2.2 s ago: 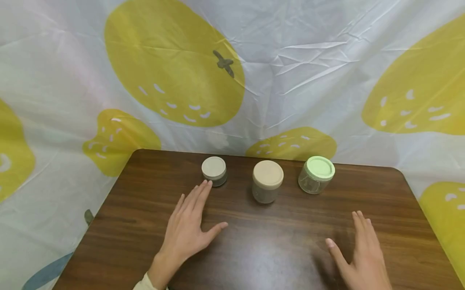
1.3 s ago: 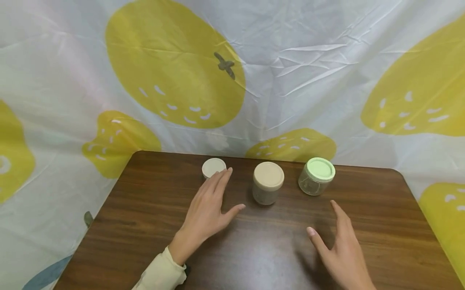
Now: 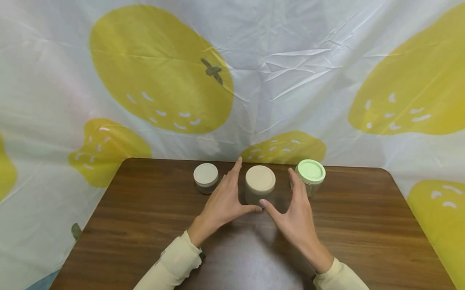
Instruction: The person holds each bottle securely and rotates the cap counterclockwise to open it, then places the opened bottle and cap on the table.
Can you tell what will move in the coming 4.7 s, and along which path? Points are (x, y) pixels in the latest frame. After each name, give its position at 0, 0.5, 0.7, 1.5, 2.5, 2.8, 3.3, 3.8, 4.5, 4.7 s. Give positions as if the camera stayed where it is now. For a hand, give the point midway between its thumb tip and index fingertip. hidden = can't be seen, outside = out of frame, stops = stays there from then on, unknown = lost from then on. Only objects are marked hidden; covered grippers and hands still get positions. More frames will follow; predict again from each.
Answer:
tall clear jar: (259, 192) (259, 192) (259, 192) (260, 192) (262, 193) (264, 196) (267, 204) (264, 219) (269, 242) (268, 246)
beige screw lid: (260, 179) (260, 179) (260, 179) (260, 180) (263, 180) (265, 181) (268, 188) (272, 207) (280, 237) (279, 241)
left hand: (252, 181) (255, 181) (253, 180) (258, 185) (263, 186) (265, 188) (264, 194) (265, 214) (267, 238) (266, 241)
right hand: (276, 182) (270, 177) (267, 176) (262, 178) (263, 180) (265, 182) (266, 188) (268, 206) (273, 231) (273, 237)

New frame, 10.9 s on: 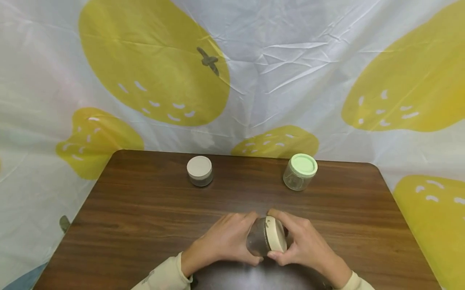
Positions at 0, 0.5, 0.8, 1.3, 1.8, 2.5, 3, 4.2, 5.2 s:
right hand: (268, 228) (267, 226) (273, 211) (276, 223) (276, 225) (272, 225) (271, 223) (268, 221) (278, 225)

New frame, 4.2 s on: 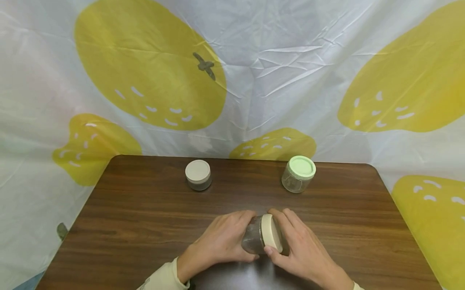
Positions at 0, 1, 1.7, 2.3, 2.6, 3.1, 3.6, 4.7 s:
right hand: (267, 224) (277, 228) (275, 229) (274, 229) (274, 230) (273, 230) (271, 227) (276, 217)

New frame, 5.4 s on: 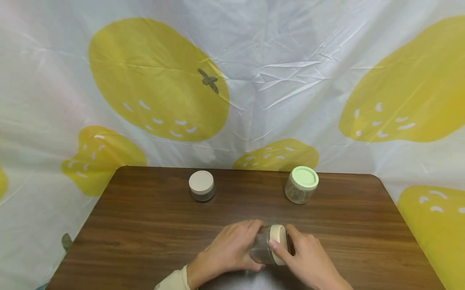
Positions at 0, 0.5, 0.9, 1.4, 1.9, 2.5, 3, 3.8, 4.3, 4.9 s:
tall clear jar: (261, 246) (261, 246) (259, 245) (259, 244) (259, 244) (260, 245) (261, 246) (260, 245) (260, 238) (256, 226)
beige screw lid: (278, 245) (279, 245) (278, 245) (278, 243) (278, 243) (280, 244) (280, 246) (279, 243) (283, 240) (284, 233)
left hand: (264, 240) (264, 241) (262, 240) (262, 239) (263, 239) (264, 240) (264, 241) (263, 239) (261, 234) (259, 222)

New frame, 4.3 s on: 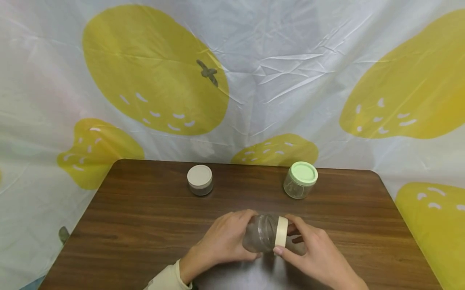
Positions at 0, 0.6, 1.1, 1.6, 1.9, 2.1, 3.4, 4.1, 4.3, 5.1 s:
tall clear jar: (258, 234) (255, 222) (246, 209) (237, 199) (237, 194) (237, 192) (235, 181) (235, 176) (236, 177) (236, 180)
beige screw lid: (281, 235) (283, 228) (275, 227) (276, 216) (272, 210) (269, 206) (263, 192) stops
left hand: (259, 230) (257, 218) (252, 207) (246, 195) (246, 191) (245, 188) (244, 177) (244, 173) (244, 174) (244, 178)
right hand: (278, 228) (278, 222) (272, 219) (274, 211) (271, 204) (270, 200) (266, 189) stops

